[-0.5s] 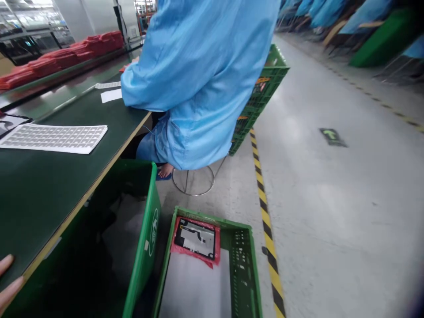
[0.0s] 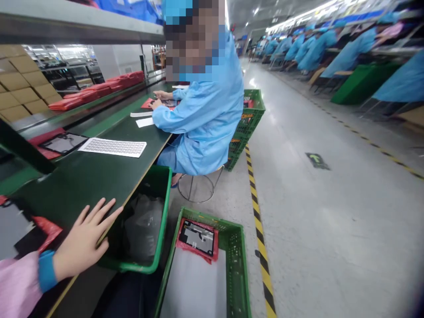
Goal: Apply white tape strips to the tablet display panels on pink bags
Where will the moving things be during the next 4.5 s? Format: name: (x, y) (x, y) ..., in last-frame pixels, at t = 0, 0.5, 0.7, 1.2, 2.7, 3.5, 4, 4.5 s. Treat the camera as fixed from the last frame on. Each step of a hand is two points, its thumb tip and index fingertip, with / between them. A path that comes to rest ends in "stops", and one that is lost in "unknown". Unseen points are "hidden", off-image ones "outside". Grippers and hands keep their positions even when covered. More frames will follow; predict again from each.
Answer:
tablet display panel: (64, 143) (64, 143) (64, 143) (64, 143) outside hidden outside hidden
pink bubble bag: (52, 144) (52, 144) (52, 144) (52, 144) (4, 189) hidden hidden hidden

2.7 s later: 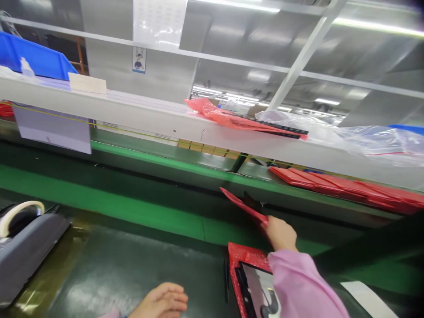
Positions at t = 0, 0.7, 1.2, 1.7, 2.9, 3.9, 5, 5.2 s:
tablet display panel: (252, 203) (122, 292) (203, 305) outside (129, 304) stops
pink bubble bag: (244, 208) outside outside outside (120, 312) stops
black tweezers: (226, 279) (226, 279) (226, 279) (226, 279) outside outside (231, 294) outside
yellow film sheet: (56, 269) (56, 269) (56, 269) (56, 269) (56, 269) outside (197, 300) (198, 301)
right hand: (259, 221)/(262, 223) outside/(171, 294) (228, 300)/(231, 292) (147, 253)/(152, 247) outside/(205, 311) outside (213, 303)/(236, 292) (249, 315)/(230, 307)

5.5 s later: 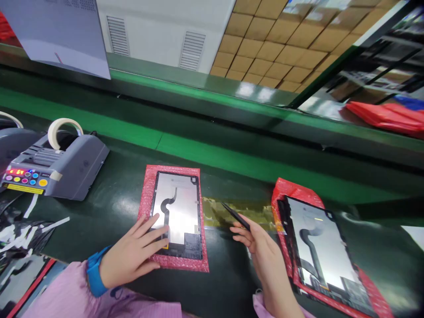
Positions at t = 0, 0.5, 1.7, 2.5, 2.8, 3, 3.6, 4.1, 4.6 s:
black tweezers: (237, 217) (249, 242) (249, 228) (242, 249) (206, 259) (201, 259) (199, 259) (217, 264) (212, 255)
white tape strip: (30, 206) (30, 206) (30, 206) (30, 206) (30, 206) (30, 206) (30, 206) (30, 206) (47, 209)
small yellow tape piece: hidden hidden hidden (192, 226) (173, 242) stops
left hand: (155, 260)/(169, 243) (170, 257)/(172, 228) (173, 250)/(174, 226) (166, 253)/(169, 224) (164, 258)/(173, 237) (165, 256)/(173, 237) (166, 256)/(174, 241) (159, 250)/(165, 236) (51, 216)/(55, 224)
right hand: (249, 222)/(238, 217) (247, 237)/(247, 240) (230, 217)/(236, 220) (220, 232)/(224, 243) (187, 247)/(192, 256) (184, 246)/(188, 255) (181, 248)/(186, 256) (198, 244)/(201, 248) (205, 243)/(202, 239)

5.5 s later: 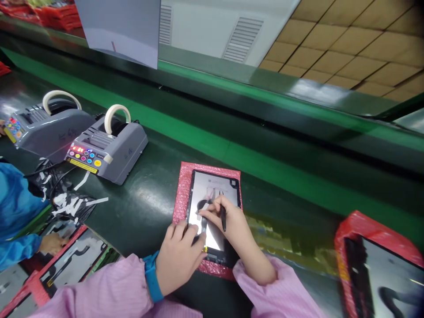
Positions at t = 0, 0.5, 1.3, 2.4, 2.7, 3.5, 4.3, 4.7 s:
tablet display panel: (213, 216) (213, 216) (210, 186) (182, 116) stops
pink bubble bag: (209, 218) (209, 218) (205, 188) (179, 120) stops
tablet display panel: (394, 284) (394, 284) (394, 284) (394, 284) (394, 284) (400, 271) (207, 211) (209, 203)
pink bubble bag: (384, 269) (384, 269) (384, 269) (384, 269) (384, 269) (390, 236) (211, 208) (214, 198)
black tweezers: (223, 216) (218, 208) (280, 243) outside outside outside hidden hidden
left hand: (205, 254)/(205, 235) (205, 246)/(204, 235) (202, 218)/(212, 197) (245, 240)/(269, 253) outside outside/(356, 251) (187, 222)/(174, 191) (202, 255)/(202, 220)
right hand: (199, 211)/(217, 213) (198, 204)/(217, 204) (264, 238)/(269, 234) outside outside outside unknown

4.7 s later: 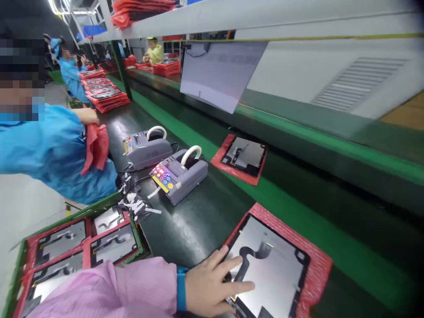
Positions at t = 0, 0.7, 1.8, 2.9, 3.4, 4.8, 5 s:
black tweezers: hidden hidden outside outside outside (277, 260) (338, 297)
white tape strip: (154, 193) (154, 186) hidden hidden (229, 304) (246, 258) hidden
small yellow tape piece: hidden hidden outside (240, 293) (242, 297) (240, 296) hidden
left hand: outside/(252, 284) (157, 191)/(152, 205) (233, 297)/(250, 285) (223, 289)/(248, 290) (220, 285)/(239, 306) (224, 261)/(242, 265) (237, 290)/(251, 294)

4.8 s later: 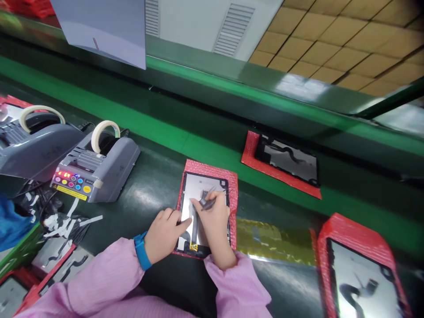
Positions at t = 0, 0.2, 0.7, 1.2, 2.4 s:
tablet display panel: (203, 215) (203, 215) (195, 129) (183, 100) (183, 100)
pink bubble bag: (207, 209) (207, 209) (194, 131) (183, 102) (183, 102)
tablet display panel: (287, 160) (287, 160) (287, 160) (278, 145) (208, 215)
pink bubble bag: (280, 165) (280, 165) (280, 165) (275, 152) (218, 225)
black tweezers: (209, 203) (243, 206) (286, 219) (246, 155) (317, 279)
left hand: (177, 227)/(190, 221) (190, 245)/(200, 241) (207, 153)/(206, 139) (210, 168)/(219, 175) (192, 246)/(209, 226)
right hand: (194, 196)/(208, 200) (229, 195)/(242, 201) (279, 209)/(277, 203) (247, 154)/(244, 149) (299, 252)/(294, 264)

